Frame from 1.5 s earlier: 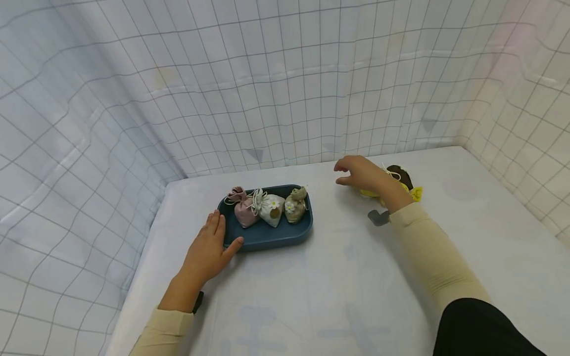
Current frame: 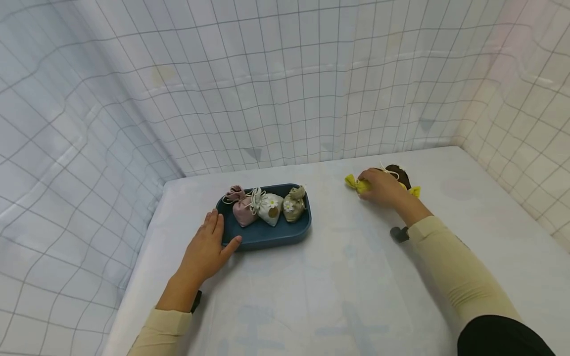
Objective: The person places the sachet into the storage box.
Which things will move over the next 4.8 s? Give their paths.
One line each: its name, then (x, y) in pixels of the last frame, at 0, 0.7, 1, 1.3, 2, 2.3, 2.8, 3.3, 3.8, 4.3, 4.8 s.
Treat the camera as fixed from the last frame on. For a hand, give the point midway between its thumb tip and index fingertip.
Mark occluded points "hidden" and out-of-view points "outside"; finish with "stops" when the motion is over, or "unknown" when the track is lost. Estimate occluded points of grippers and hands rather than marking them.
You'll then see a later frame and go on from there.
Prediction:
yellow sachet with white flower: (365, 186) (365, 186) (365, 185) (365, 184) (358, 182) (345, 181) (320, 180) (289, 180) (270, 179) (250, 193) (241, 204)
right hand: (351, 187) (351, 188) (352, 186) (352, 184) (345, 183) (334, 181) (309, 179) (279, 179) (260, 179) (243, 192) (232, 203)

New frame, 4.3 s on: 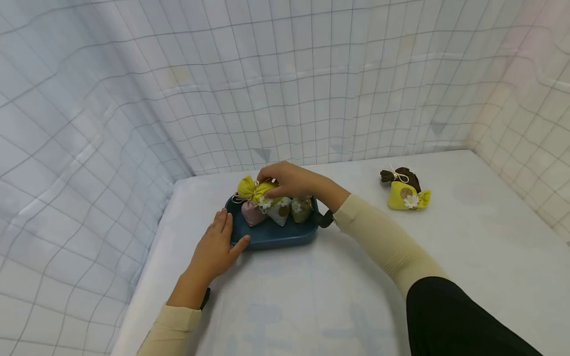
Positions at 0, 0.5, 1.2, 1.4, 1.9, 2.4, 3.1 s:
yellow sachet with white flower: (260, 193) (251, 204) (244, 210) (246, 211) (250, 216) (250, 224) (251, 224)
right hand: (252, 192) (242, 202) (236, 207) (239, 207) (244, 213) (240, 212) (285, 183)

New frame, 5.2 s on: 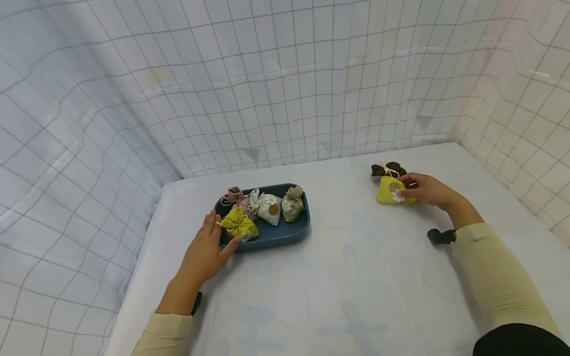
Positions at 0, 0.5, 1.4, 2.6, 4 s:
yellow sachet with white flower: (393, 192) (391, 192) (382, 194) (352, 191) (290, 202)
right hand: (386, 188) (385, 188) (377, 190) (346, 186) (280, 199)

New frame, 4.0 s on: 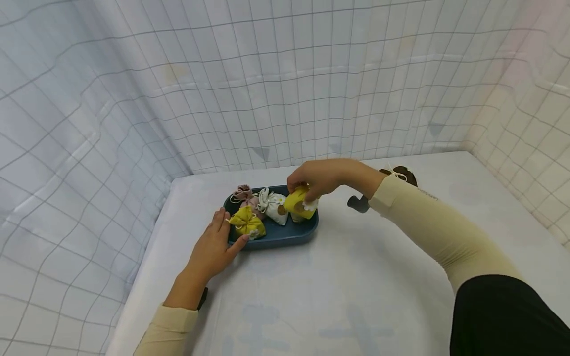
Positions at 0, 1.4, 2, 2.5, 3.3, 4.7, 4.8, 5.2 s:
yellow sachet with white flower: (300, 203) (276, 224) stops
right hand: (291, 200) (260, 213) (310, 176) (385, 169) (392, 175) (390, 174) stops

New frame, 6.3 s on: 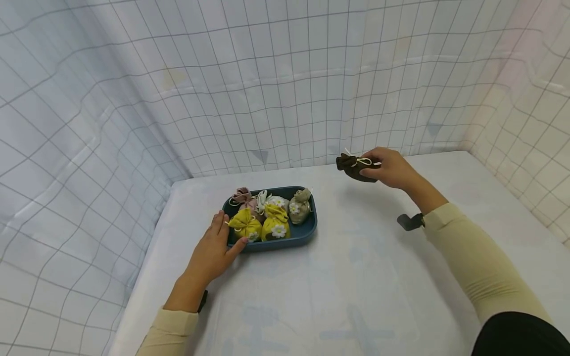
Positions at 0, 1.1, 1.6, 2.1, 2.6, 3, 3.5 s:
dark brown sachet: (359, 167) (316, 185) (306, 192) (297, 207) (290, 220) (287, 226) (292, 226)
right hand: (352, 168) (310, 184) (300, 191) (291, 205) (283, 217) (280, 224) (295, 211)

